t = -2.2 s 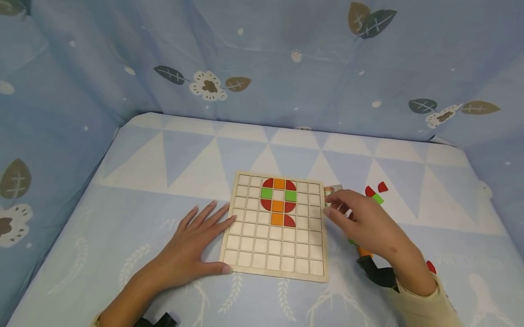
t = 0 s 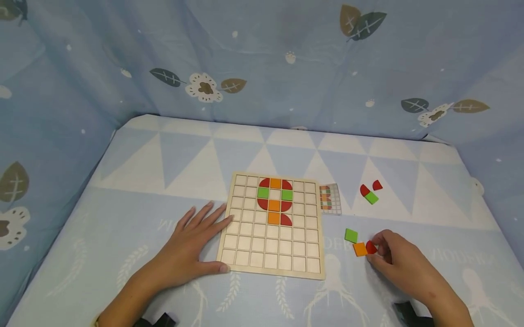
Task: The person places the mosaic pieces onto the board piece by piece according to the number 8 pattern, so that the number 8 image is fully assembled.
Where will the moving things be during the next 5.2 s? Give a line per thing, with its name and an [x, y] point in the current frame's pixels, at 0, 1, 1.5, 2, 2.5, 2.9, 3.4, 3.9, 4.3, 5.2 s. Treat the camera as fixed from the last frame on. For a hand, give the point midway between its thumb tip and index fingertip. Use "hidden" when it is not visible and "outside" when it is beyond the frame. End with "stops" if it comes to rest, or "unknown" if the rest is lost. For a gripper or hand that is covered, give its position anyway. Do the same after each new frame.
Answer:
red quarter-circle tile: [371, 247] [353, 245] [344, 245] stops
green square tile: [351, 235] [338, 223] [340, 226] [340, 229] [301, 226] [290, 229] [285, 233] stops
orange square tile: [360, 249] [333, 242] stops
right hand: [370, 252] [335, 231] [338, 229] [340, 230] [303, 228] [290, 230] [284, 231] stops

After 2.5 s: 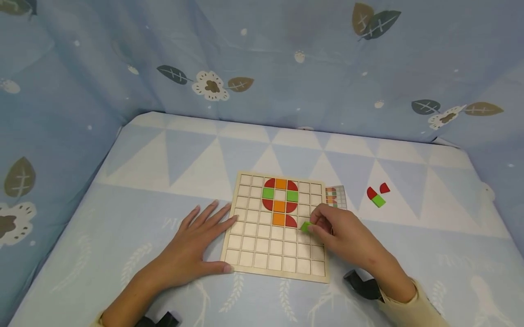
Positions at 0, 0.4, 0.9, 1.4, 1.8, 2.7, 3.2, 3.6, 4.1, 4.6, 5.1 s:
green square tile: [306, 227] [295, 230] [290, 235] stops
right hand: [309, 230] [295, 231] [289, 233] [291, 233] [290, 234] [288, 234] [321, 224] [349, 245] [346, 251] stops

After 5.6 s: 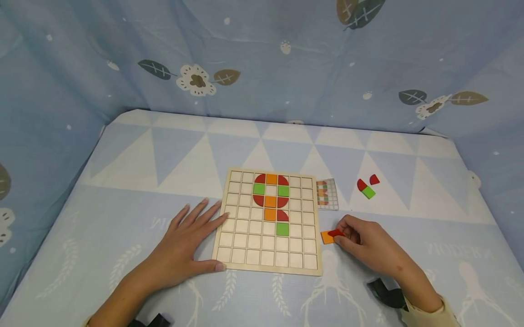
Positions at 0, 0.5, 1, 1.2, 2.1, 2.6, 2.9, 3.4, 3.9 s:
red quarter-circle tile: [335, 233] [326, 236] [295, 233] [287, 231] [283, 244] stops
right hand: [334, 240] [324, 240] [296, 236] [289, 232] [285, 240] stops

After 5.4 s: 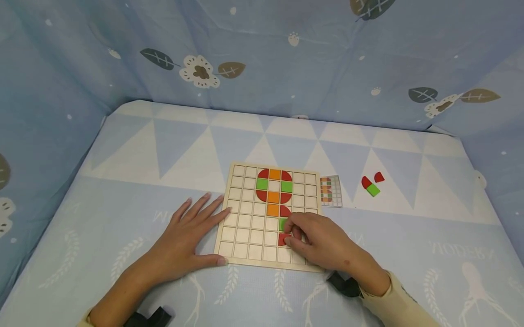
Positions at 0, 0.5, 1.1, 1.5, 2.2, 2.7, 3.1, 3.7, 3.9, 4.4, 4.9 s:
green square tile: [373, 190] [373, 190] [373, 190] [373, 188] [367, 192] [365, 193] [358, 218] [358, 217] [356, 226] hidden hidden
red quarter-circle tile: [366, 182] [366, 182] [366, 182] [366, 182] [366, 182] [366, 182] [366, 182] [363, 193] [353, 211] hidden hidden
red quarter-circle tile: [379, 177] [379, 177] [379, 177] [379, 177] [379, 177] [379, 177] [379, 177] [372, 198] hidden hidden hidden
right hand: [284, 238] [311, 213] [363, 186] [365, 187] [359, 191] [358, 192] [351, 203] [353, 198] [346, 215] [331, 234] [331, 234]

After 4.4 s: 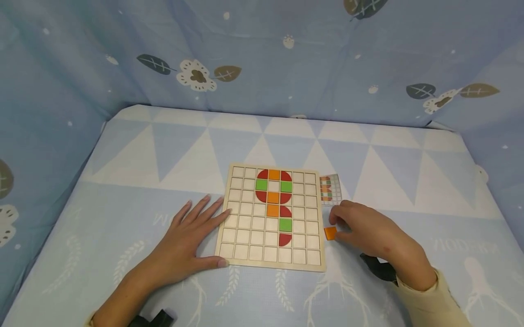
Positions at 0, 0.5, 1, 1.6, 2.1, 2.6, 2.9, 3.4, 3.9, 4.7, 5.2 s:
orange square tile: [331, 233] [330, 233] [322, 229] [273, 236] stops
red quarter-circle tile: hidden hidden hidden [353, 213] [353, 213] [353, 213] [353, 213] [353, 213] [350, 212] [335, 207] [320, 215]
right hand: [331, 234] [331, 234] [323, 231] [277, 237] [273, 239] [276, 235] [305, 217] [355, 195] [350, 213] [338, 210] [321, 216]

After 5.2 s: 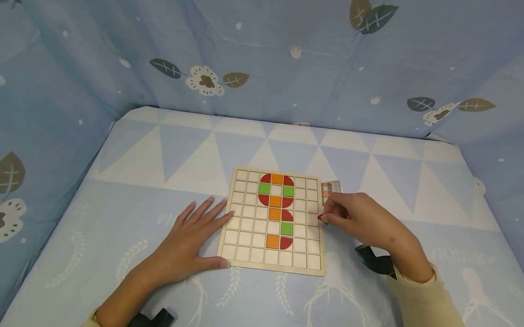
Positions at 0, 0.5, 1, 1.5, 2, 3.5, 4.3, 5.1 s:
green square tile: [357, 230] [357, 230] [357, 230] [357, 230] [357, 230] [355, 229] [335, 225] [267, 220]
red quarter-circle tile: [322, 218] [274, 215] [261, 213] stops
right hand: [322, 220] [278, 214] [262, 212] [263, 217] [276, 218] [356, 233] [339, 226] [271, 219]

